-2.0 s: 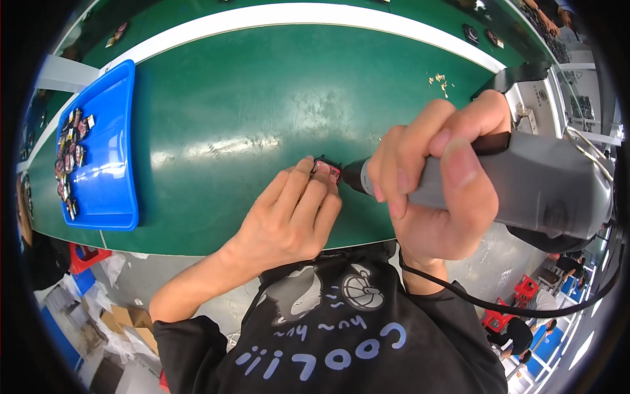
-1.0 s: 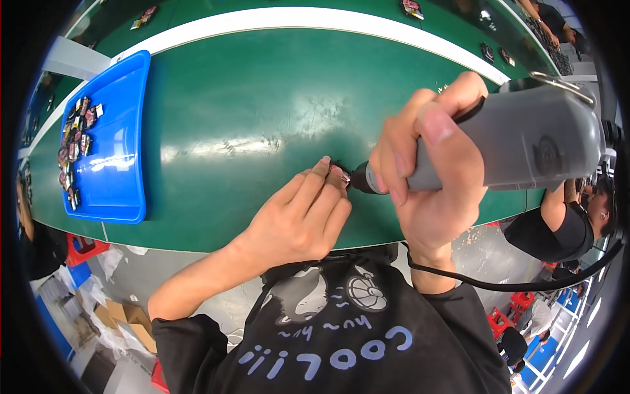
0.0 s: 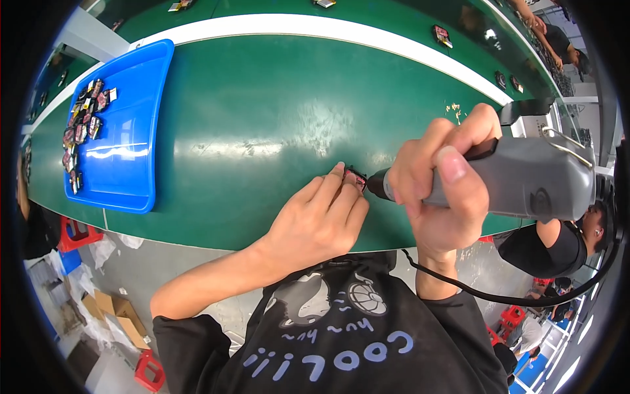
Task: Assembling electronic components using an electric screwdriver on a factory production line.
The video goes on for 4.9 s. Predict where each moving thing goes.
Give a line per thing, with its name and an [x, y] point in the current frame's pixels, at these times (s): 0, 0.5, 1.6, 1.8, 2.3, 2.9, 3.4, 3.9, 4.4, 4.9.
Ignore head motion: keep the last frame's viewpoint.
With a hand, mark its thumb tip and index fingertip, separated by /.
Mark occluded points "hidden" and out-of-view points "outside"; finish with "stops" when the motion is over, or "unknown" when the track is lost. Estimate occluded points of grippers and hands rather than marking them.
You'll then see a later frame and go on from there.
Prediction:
gray electric screwdriver: [492, 179] [499, 202] [571, 165] [556, 181] [581, 194] [555, 176] [526, 215] [526, 219] [525, 218] [519, 239]
pink and black circuit module: [353, 180] [364, 182] [521, 88] stops
pink and black circuit module: [324, 3] [324, 3] [351, 96] [333, 164] [360, 178] [393, 192] [409, 196] [412, 197] [416, 199] [422, 200]
left hand: [346, 196]/[342, 198] [344, 199]/[345, 199] [394, 117]/[403, 94] [346, 187]/[369, 163] [353, 198]/[373, 179] [375, 207]/[391, 196] [390, 205]/[386, 206] [387, 208]/[388, 206] [382, 209]/[389, 206] [384, 224]/[391, 212]
right hand: [440, 155]/[447, 153] [447, 176]/[455, 169] [582, 146]/[573, 149] [565, 161]/[553, 161] [600, 182]/[590, 173] [561, 153]/[549, 155] [536, 194]/[519, 188] [527, 198]/[512, 191] [520, 197]/[508, 194] [495, 215]/[490, 211]

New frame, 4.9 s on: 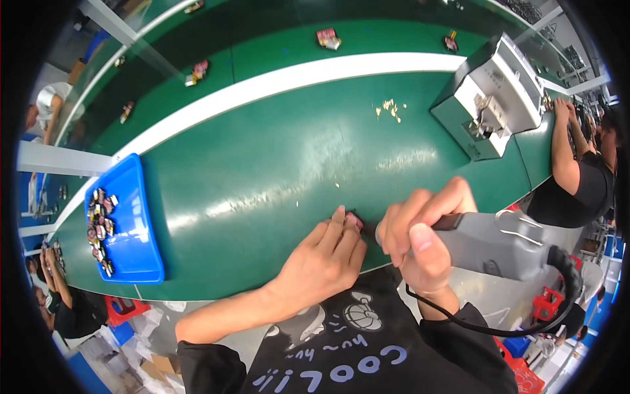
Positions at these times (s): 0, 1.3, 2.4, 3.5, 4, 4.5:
gray electric screwdriver: [468, 241] [571, 103] [448, 192] [566, 97] [518, 117] [505, 155]
pink and black circuit module: [352, 223] [448, 39] stops
pink and black circuit module: [328, 38] [301, 220] [330, 217] [366, 36] stops
pink and black circuit module: [198, 72] [198, 72] hidden hidden [277, 72] [298, 179]
left hand: [345, 247]/[347, 235] [294, 240]/[308, 216] [327, 229]/[331, 224] [323, 37]/[328, 15] [281, 72]/[280, 56] [286, 204]/[302, 176]
right hand: [407, 228]/[425, 215] [572, 70]/[561, 76] [436, 164]/[414, 164] [572, 67]/[562, 76] [499, 93]/[498, 96] [523, 118]/[506, 127]

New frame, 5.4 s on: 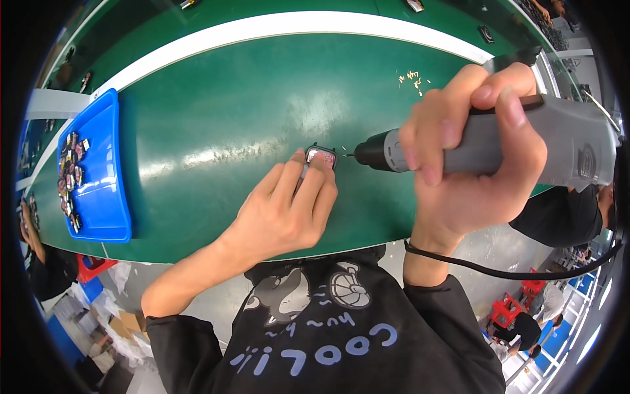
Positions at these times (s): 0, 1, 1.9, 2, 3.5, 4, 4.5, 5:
gray electric screwdriver: [492, 141] [491, 162] [567, 114] [558, 112] [531, 236] [505, 219] [483, 195] [480, 185]
pink and black circuit module: [320, 160] [322, 166] [435, 16] stops
pink and black circuit module: hidden hidden hidden hidden [328, 183] [339, 174] stops
left hand: [309, 181]/[316, 169] [311, 190]/[316, 182] [93, 172]/[81, 161] [89, 191]/[78, 183] [310, 199]/[338, 178] [325, 191]/[336, 173] [330, 197]/[332, 182] [329, 196]/[336, 182]
right hand: [526, 108]/[488, 95] [440, 118]/[439, 117] [575, 94]/[562, 99] [565, 93]/[554, 95] [566, 238]/[556, 223] [531, 204]/[514, 192] [505, 171]/[486, 170] [477, 160]/[464, 152]

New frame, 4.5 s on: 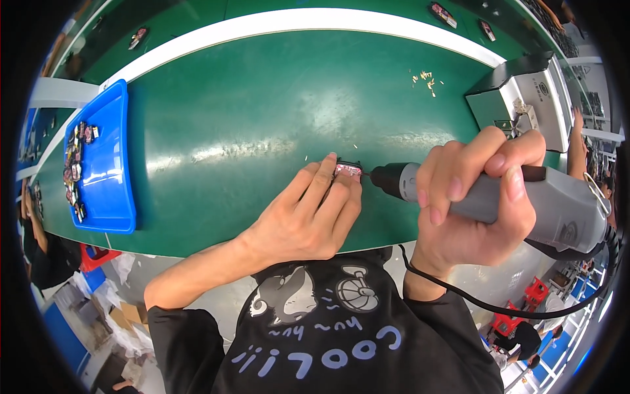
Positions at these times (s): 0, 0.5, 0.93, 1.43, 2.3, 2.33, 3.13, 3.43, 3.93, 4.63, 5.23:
gray electric screwdriver: [497, 197] [495, 186] [513, 157] [595, 133] [550, 227] [548, 226] [484, 160] [479, 156] [484, 163] [482, 157] [466, 124]
pink and black circuit module: [346, 173] [345, 173] [354, 170] [440, 11] stops
pink and black circuit module: hidden hidden hidden hidden [316, 147] [314, 152] [324, 160] stops
left hand: [338, 195]/[341, 180] [338, 194]/[346, 179] [333, 203]/[339, 188] outside [298, 153]/[317, 125] [294, 168]/[315, 141] [322, 177]/[323, 165] [326, 179]/[322, 167] stops
right hand: [520, 174]/[501, 171] [493, 160]/[479, 151] [481, 133]/[473, 133] [598, 104]/[591, 101] [573, 211]/[558, 204] [573, 212]/[555, 204] [499, 126]/[472, 123] [489, 117]/[465, 123] [468, 128]/[446, 121] [474, 116]/[448, 119] [416, 93]/[416, 100]

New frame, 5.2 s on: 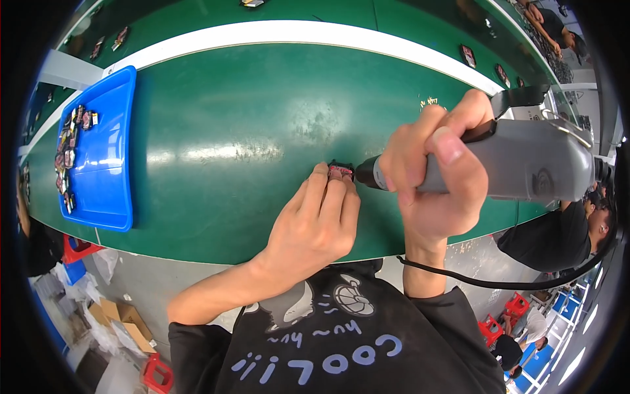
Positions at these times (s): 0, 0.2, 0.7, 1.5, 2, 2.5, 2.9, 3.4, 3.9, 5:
gray electric screwdriver: [482, 163] [487, 196] [429, 385] [552, 297] [582, 177] [564, 200] [518, 222] [575, 197] [571, 165] [530, 242]
pink and black circuit module: [341, 174] [340, 175] [495, 71] stops
pink and black circuit module: [253, 2] [253, 2] [294, 31] [340, 72] [368, 168] [409, 204] [397, 200] [400, 197] [403, 197] [394, 203]
left hand: [337, 196]/[340, 184] [335, 201]/[336, 194] outside [304, 75]/[316, 48] [298, 176]/[325, 155] [345, 203]/[364, 188] [354, 206]/[357, 199] [350, 206]/[358, 195] [349, 207]/[358, 195] [351, 206]/[368, 197]
right hand: [449, 135]/[443, 137] [453, 173]/[450, 165] outside [551, 351]/[560, 341] [592, 160]/[584, 157] [577, 181]/[563, 178] [535, 203]/[516, 194] [611, 203]/[603, 185] [591, 145]/[579, 143] [563, 232]/[546, 220]

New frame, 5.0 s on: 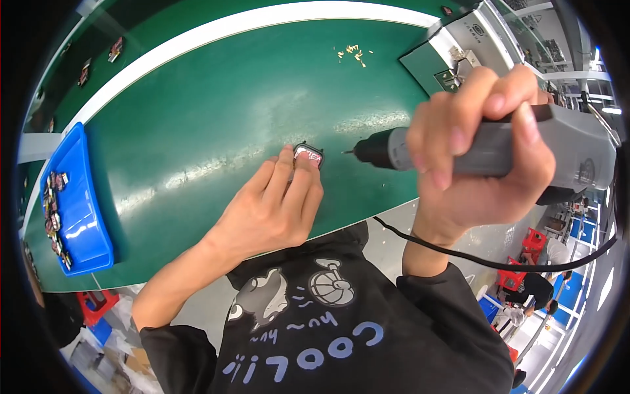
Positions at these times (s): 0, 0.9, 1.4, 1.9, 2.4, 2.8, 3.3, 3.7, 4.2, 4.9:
gray electric screwdriver: [492, 148] [454, 116] [554, 122] [544, 57] [554, 69] [505, 53] [431, 83] [406, 83] [394, 79] [505, 93]
pink and black circuit module: [307, 158] [312, 151] [310, 117] outside stops
pink and black circuit module: [115, 48] [115, 48] [115, 48] [170, 65] [236, 92] [262, 121] [252, 121] [247, 108] [246, 111] [298, 107]
left hand: [292, 179]/[304, 164] [303, 173]/[303, 166] [280, 149]/[297, 130] [157, 26]/[154, 11] [232, 122]/[226, 100] [230, 159]/[242, 125] [266, 168]/[277, 148] [274, 152]/[271, 159] [275, 152]/[269, 162] [264, 153]/[270, 144]
right hand: [540, 120]/[502, 109] [418, 95]/[409, 103] [547, 86]/[531, 78] [542, 27]/[535, 39] [560, 42]/[550, 45] [501, 23]/[492, 33] [457, 37]/[427, 45] [424, 42]/[396, 50] [394, 44]/[364, 52] [441, 49]/[434, 54]

